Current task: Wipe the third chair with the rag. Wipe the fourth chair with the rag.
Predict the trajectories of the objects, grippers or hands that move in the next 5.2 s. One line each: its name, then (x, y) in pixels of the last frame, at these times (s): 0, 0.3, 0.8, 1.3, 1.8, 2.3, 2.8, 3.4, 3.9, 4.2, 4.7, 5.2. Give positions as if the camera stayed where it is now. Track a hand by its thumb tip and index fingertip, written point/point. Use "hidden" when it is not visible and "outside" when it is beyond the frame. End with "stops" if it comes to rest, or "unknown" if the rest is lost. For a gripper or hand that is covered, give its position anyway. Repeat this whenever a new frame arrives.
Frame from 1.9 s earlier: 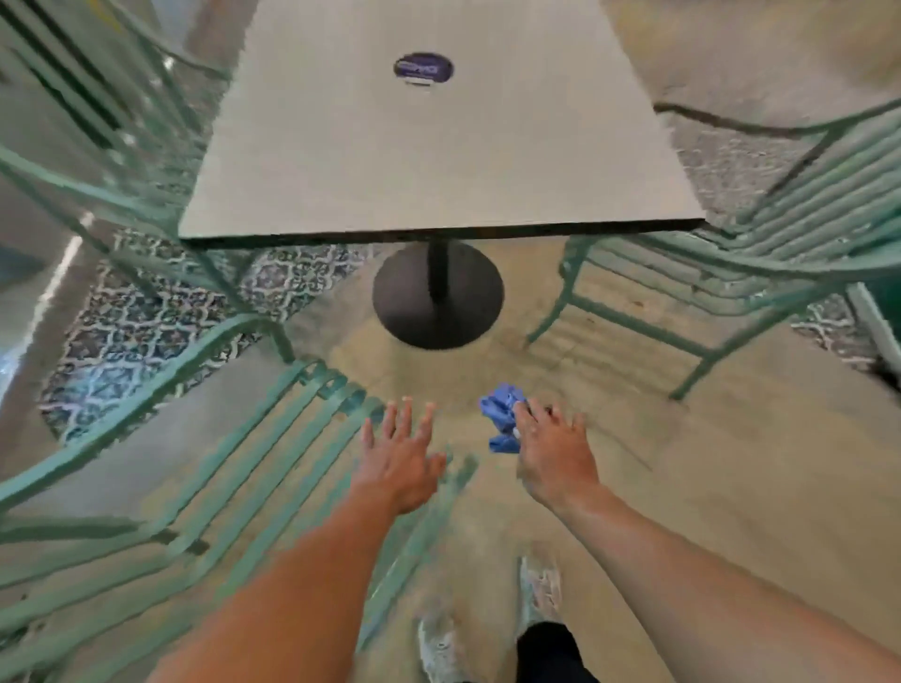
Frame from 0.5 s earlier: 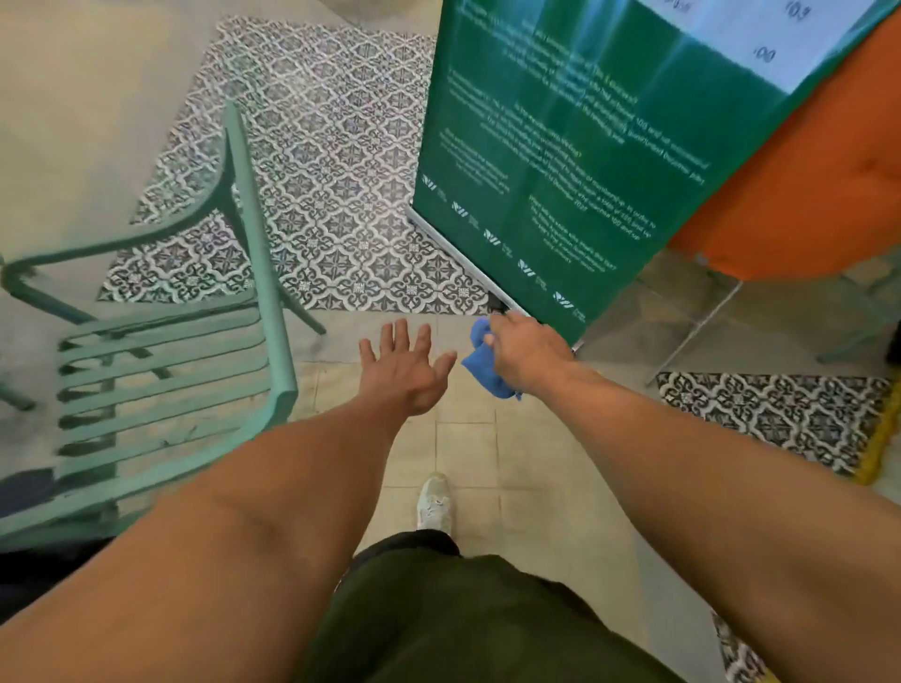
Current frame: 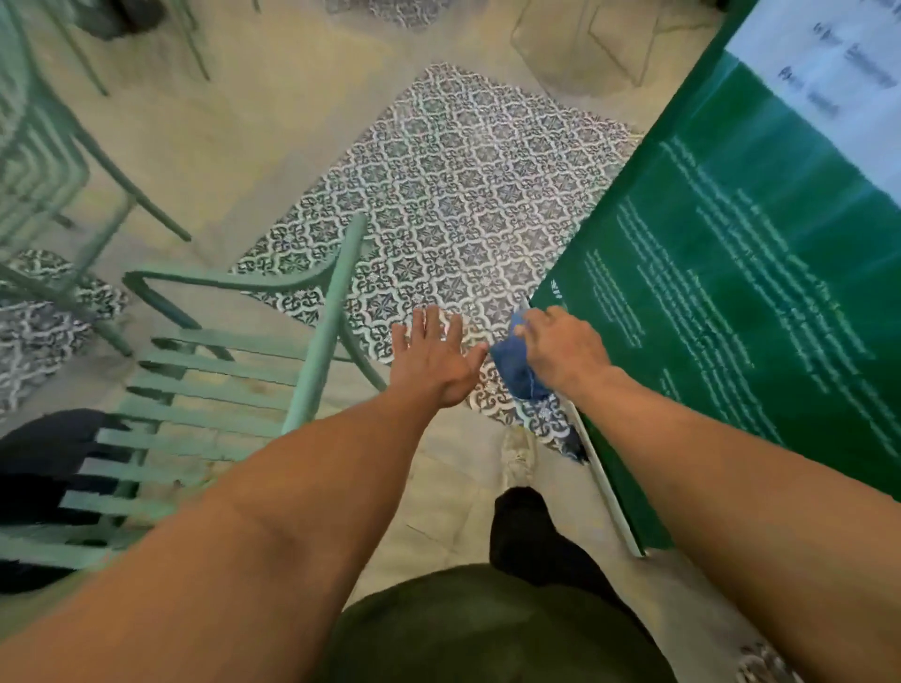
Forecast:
blue rag: (515, 363) (490, 230) (356, 121) (137, 210) (128, 416) (128, 512) (155, 503) (243, 496) (197, 477) (106, 449) (222, 446) (265, 443)
left hand: (481, 344)/(454, 312) (468, 219)/(432, 208) (323, 122)/(285, 132) (143, 238)/(117, 280) (159, 402)/(172, 443) (251, 440)/(265, 469) (248, 439)/(263, 470) (249, 439)/(264, 470) (253, 441)/(264, 471) (249, 440)/(264, 471) (266, 408)/(290, 441) (271, 420)/(284, 443)
right hand: (529, 331)/(529, 319) (489, 210)/(481, 208) (357, 133)/(351, 115) (167, 203)/(129, 205) (118, 404)/(98, 423) (149, 498)/(134, 520) (170, 476)/(160, 495) (242, 475)/(225, 502) (242, 476)/(222, 503) (107, 447)/(98, 459) (225, 423)/(225, 442) (283, 416)/(283, 435)

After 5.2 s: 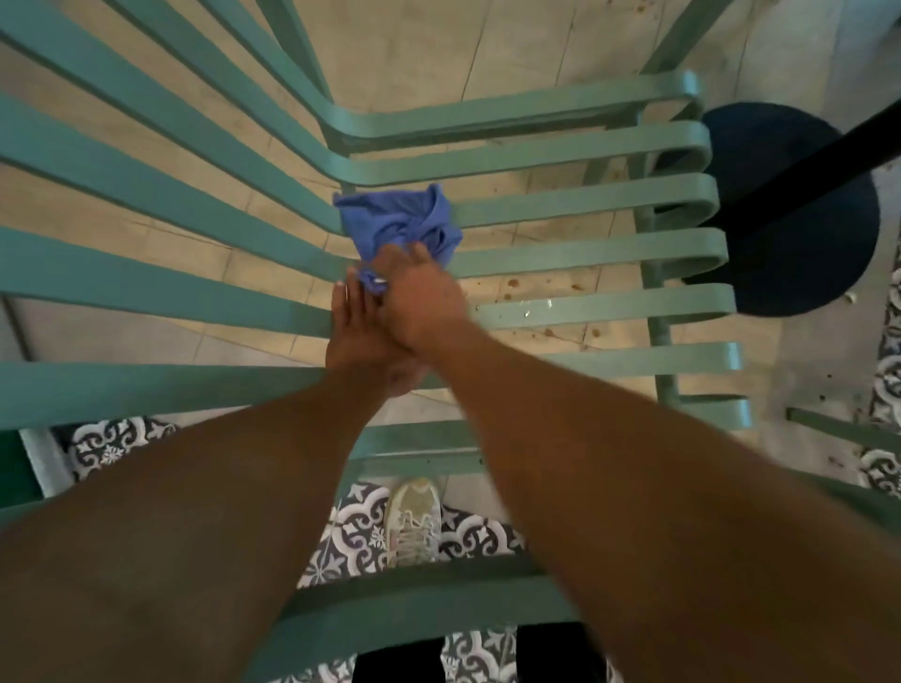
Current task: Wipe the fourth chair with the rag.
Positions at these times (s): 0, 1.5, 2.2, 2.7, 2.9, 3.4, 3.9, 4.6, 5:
blue rag: (400, 228) (492, 333) (557, 377) (375, 414) (627, 394) (348, 342) (610, 196) (663, 370) outside
left hand: (424, 285)/(391, 254) (450, 206)/(414, 153) (451, 206)/(416, 153) (449, 205)/(415, 153) (449, 206)/(416, 153) (450, 205)/(416, 153) (452, 204)/(416, 153) (557, 343)/(524, 275) (872, 274)/(811, 134)
right hand: (392, 287)/(383, 256) (510, 410)/(490, 377) (578, 446)/(564, 434) (411, 490)/(363, 476) (673, 453)/(641, 420) (358, 343)/(354, 302) (602, 205)/(629, 169) (694, 356)/(690, 348) outside

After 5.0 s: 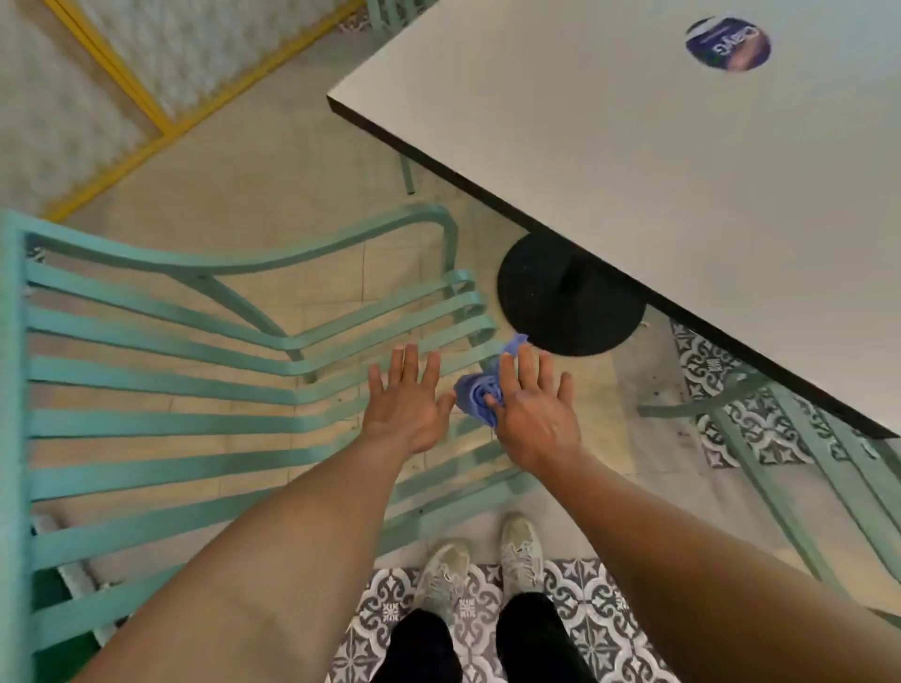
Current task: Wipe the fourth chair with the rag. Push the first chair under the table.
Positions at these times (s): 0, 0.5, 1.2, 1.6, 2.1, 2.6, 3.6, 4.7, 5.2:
blue rag: (481, 393) (666, 535) outside outside outside outside (820, 267) stops
left hand: (449, 387)/(432, 347) (647, 523)/(640, 446) outside outside outside outside (829, 348)/(815, 282) outside outside
right hand: (493, 395)/(508, 350) (713, 555)/(776, 527) outside outside outside outside (834, 393)/(829, 310) outside outside/(99, 658)

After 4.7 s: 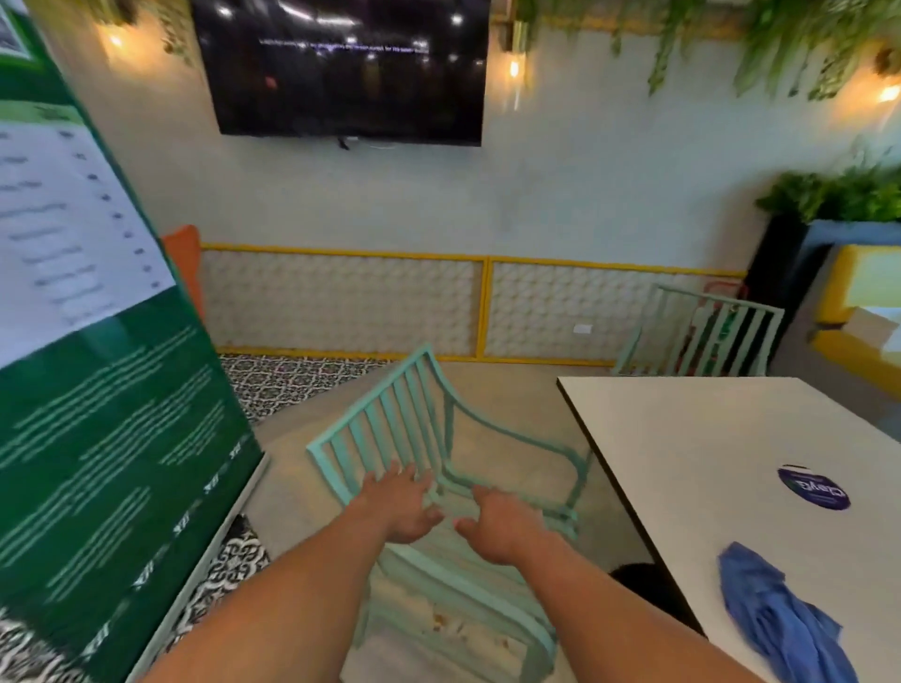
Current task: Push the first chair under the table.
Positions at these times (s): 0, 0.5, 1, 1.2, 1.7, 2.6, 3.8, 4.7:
green slatted metal armchair: (450, 507) (450, 507) (450, 507) (450, 507) (450, 507) (392, 503) (529, 526) outside
left hand: (442, 506)/(430, 462) (305, 444)/(309, 407) (321, 394)/(336, 364) (346, 379)/(368, 352) (384, 375)/(432, 384) (322, 400)/(336, 407) (445, 425)/(454, 429) (391, 479)/(430, 483)
right hand: (456, 516)/(476, 490) (333, 437)/(382, 429) (349, 397)/(387, 409) (366, 380)/(395, 406) (363, 382)/(406, 407) (291, 451)/(300, 455) (449, 497)/(460, 506) (406, 515)/(439, 535)

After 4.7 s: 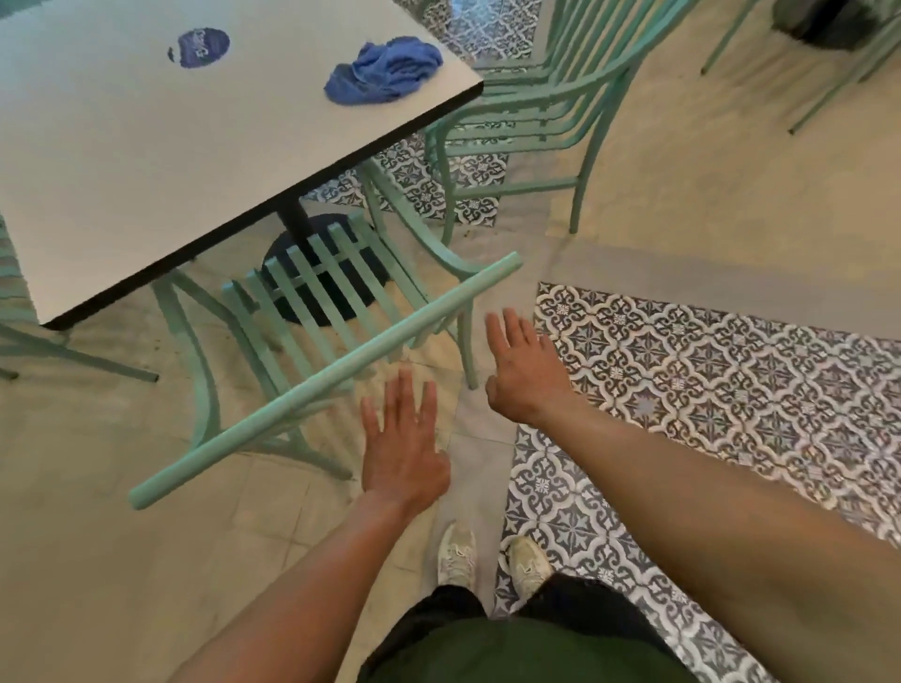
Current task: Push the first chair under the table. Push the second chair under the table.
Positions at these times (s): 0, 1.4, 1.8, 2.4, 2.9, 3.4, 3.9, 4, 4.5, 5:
green slatted metal armchair: (542, 99) (542, 99) (542, 99) (542, 99) (532, 81) (539, 78) (573, 58) (567, 59) (516, 75) (479, 91)
left hand: (443, 450)/(426, 378) (811, 113)/(767, 111) outside outside outside outside outside outside outside outside
right hand: (492, 376)/(496, 314) (853, 133)/(854, 128) outside outside outside outside outside outside outside outside

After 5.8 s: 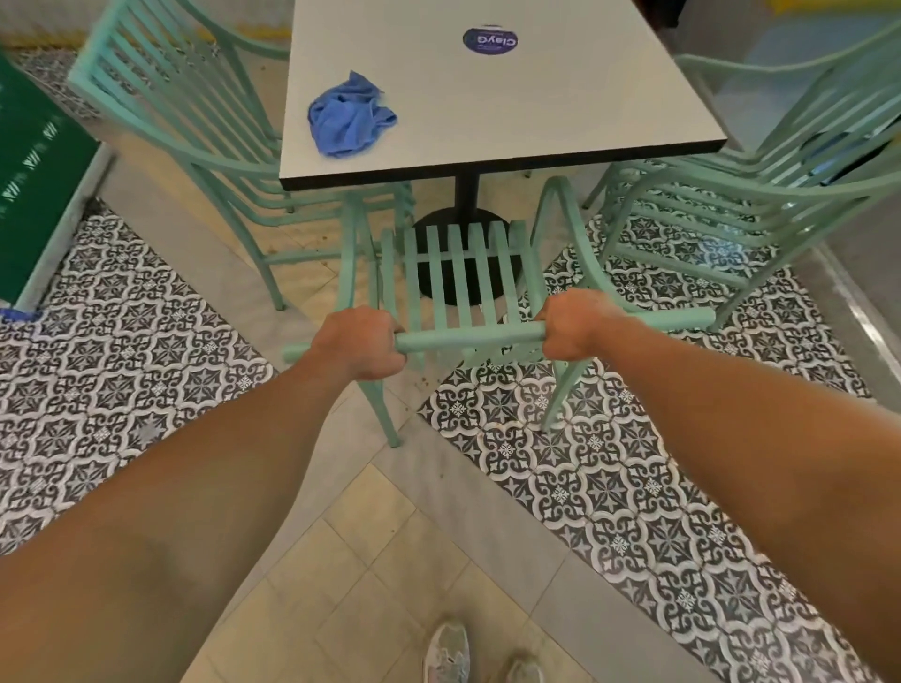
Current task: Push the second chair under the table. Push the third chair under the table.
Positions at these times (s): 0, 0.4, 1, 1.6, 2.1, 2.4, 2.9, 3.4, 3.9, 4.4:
green slatted metal armchair: (467, 296) (466, 293) (436, 292) stops
green slatted metal armchair: (753, 183) (753, 183) (753, 183) (753, 183) (753, 183) (753, 183) (753, 183) (750, 170) (771, 173) (796, 163)
left hand: (400, 353)/(401, 342) (402, 363)/(396, 296) (698, 584)/(669, 522) outside outside outside outside outside outside outside
right hand: (547, 339)/(551, 335) (559, 356)/(562, 293) (777, 607)/(806, 584) outside outside outside outside outside outside outside

